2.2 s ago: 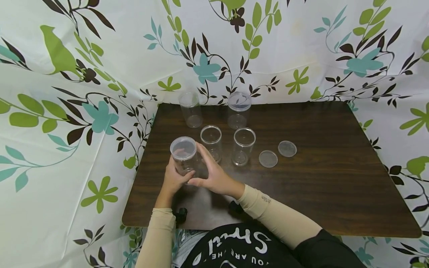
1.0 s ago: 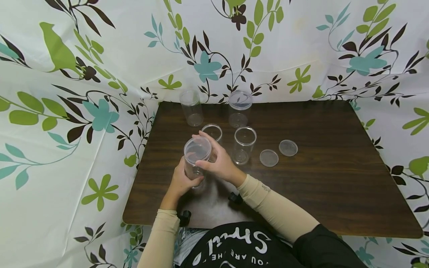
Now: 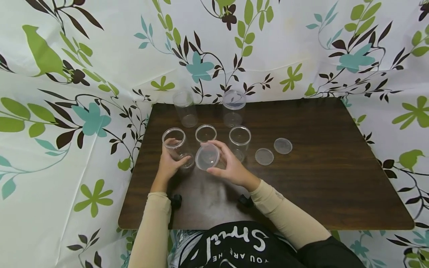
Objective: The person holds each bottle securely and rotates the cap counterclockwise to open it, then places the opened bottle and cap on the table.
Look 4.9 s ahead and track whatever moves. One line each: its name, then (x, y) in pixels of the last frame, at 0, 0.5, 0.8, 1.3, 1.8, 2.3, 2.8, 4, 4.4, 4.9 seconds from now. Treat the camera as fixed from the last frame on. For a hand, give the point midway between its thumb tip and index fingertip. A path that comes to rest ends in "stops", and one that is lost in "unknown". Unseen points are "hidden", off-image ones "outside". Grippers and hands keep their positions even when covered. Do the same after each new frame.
small translucent round lid: (208, 157) (213, 158) (218, 157) (274, 117) (268, 127) (261, 136) (260, 136) hidden (262, 136) (262, 136)
large clear plastic jar: (233, 112) (233, 112) (233, 112) (233, 112) (233, 112) (233, 112) (233, 112) (231, 109) (247, 108) (280, 121)
large translucent round lid: (234, 99) (234, 99) (234, 99) (234, 99) (234, 99) (234, 99) (234, 99) (232, 96) (251, 93) (291, 104)
right hand: (204, 156) (210, 157) (215, 156) (277, 111) (265, 123) (258, 135) (258, 135) (235, 103) (253, 102) (289, 113)

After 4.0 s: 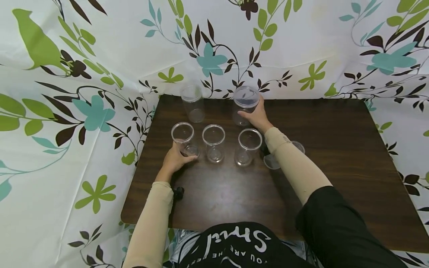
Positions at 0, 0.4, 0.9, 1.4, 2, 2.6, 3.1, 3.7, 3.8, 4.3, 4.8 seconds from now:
large clear plastic jar: (244, 109) (263, 111) (305, 137) (292, 189) (231, 217) (224, 208) (221, 202) (220, 199) (219, 199) (220, 194) (221, 189)
large translucent round lid: (246, 96) (269, 96) (323, 119) (306, 168) (227, 200) (220, 198) (218, 192) (218, 192) (218, 193) (218, 186) (218, 179)
left hand: (186, 149) (187, 150) (180, 151) (175, 181) (201, 180) (212, 185) (213, 181) (214, 181) (214, 183) (214, 178) (214, 172)
right hand: (248, 101) (268, 101) (310, 120) (293, 163) (230, 186) (218, 188) (217, 185) (217, 186) (218, 187) (218, 183) (218, 179)

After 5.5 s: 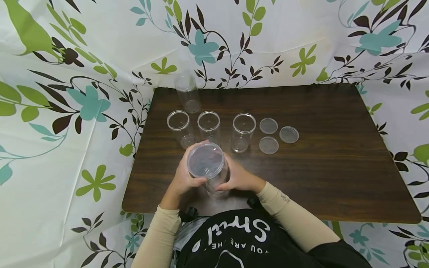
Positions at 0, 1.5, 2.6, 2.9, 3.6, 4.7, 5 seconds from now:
large clear plastic jar: (212, 173) (213, 178) (217, 169) (215, 180) (216, 166) (220, 179) (221, 171)
large translucent round lid: (205, 160) (208, 165) (216, 151) (211, 166) (211, 155) (216, 163) (216, 155)
left hand: (203, 160) (203, 164) (197, 155) (198, 162) (211, 156) (208, 163) (211, 157)
right hand: (213, 170) (215, 175) (218, 168) (218, 177) (216, 165) (223, 177) (222, 166)

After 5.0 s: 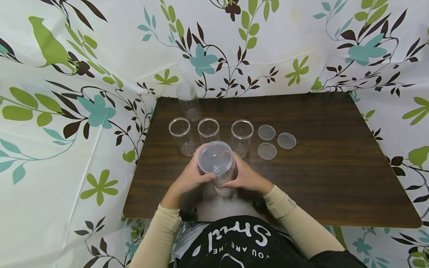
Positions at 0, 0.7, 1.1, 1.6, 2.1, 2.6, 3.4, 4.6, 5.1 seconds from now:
large clear plastic jar: (220, 173) (221, 169) (221, 183) (220, 177) (219, 169) (221, 183) (219, 165) (219, 172) (219, 165)
large translucent round lid: (215, 158) (219, 152) (215, 166) (214, 161) (214, 154) (217, 163) (215, 150) (213, 155) (213, 149)
left hand: (210, 159) (208, 157) (201, 162) (209, 160) (207, 154) (202, 160) (212, 151) (207, 156) (207, 152)
right hand: (221, 169) (222, 166) (223, 179) (221, 174) (220, 168) (223, 181) (220, 163) (220, 167) (219, 162)

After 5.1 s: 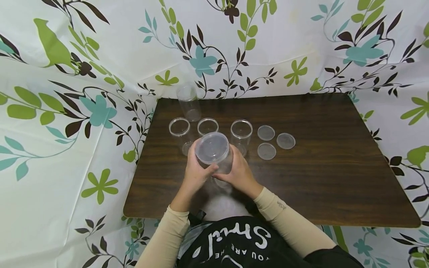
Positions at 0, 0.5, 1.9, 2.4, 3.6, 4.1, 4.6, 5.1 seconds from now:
large clear plastic jar: (218, 165) (217, 185) (216, 179) (217, 181) (219, 180) (218, 185) (214, 166) (213, 166)
large translucent round lid: (212, 148) (211, 167) (213, 160) (212, 163) (216, 159) (211, 167) (206, 151) (204, 151)
left hand: (207, 151) (198, 160) (196, 156) (206, 163) (200, 158) (205, 165) (201, 150) (197, 150)
right hand: (218, 161) (219, 182) (218, 177) (218, 179) (221, 177) (221, 181) (215, 163) (214, 165)

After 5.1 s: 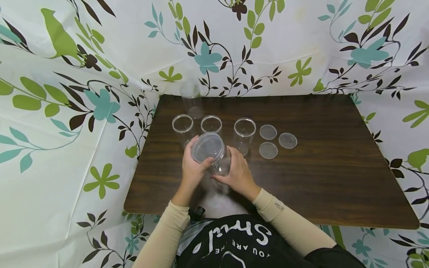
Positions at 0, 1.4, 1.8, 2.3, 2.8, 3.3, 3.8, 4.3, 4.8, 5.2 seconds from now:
large clear plastic jar: (217, 164) (259, 151) (263, 148) (275, 143) (286, 121) (281, 102) (273, 102) (270, 104) stops
large translucent round lid: (208, 148) (194, 162) (188, 163) (178, 165) stops
left hand: (202, 147) (191, 162) (192, 165) (197, 174) (198, 174) (197, 173) (197, 173) (197, 172) (197, 170) (176, 154)
right hand: (218, 163) (261, 152) (266, 149) (278, 143) (287, 122) (283, 102) (275, 100) (272, 103) stops

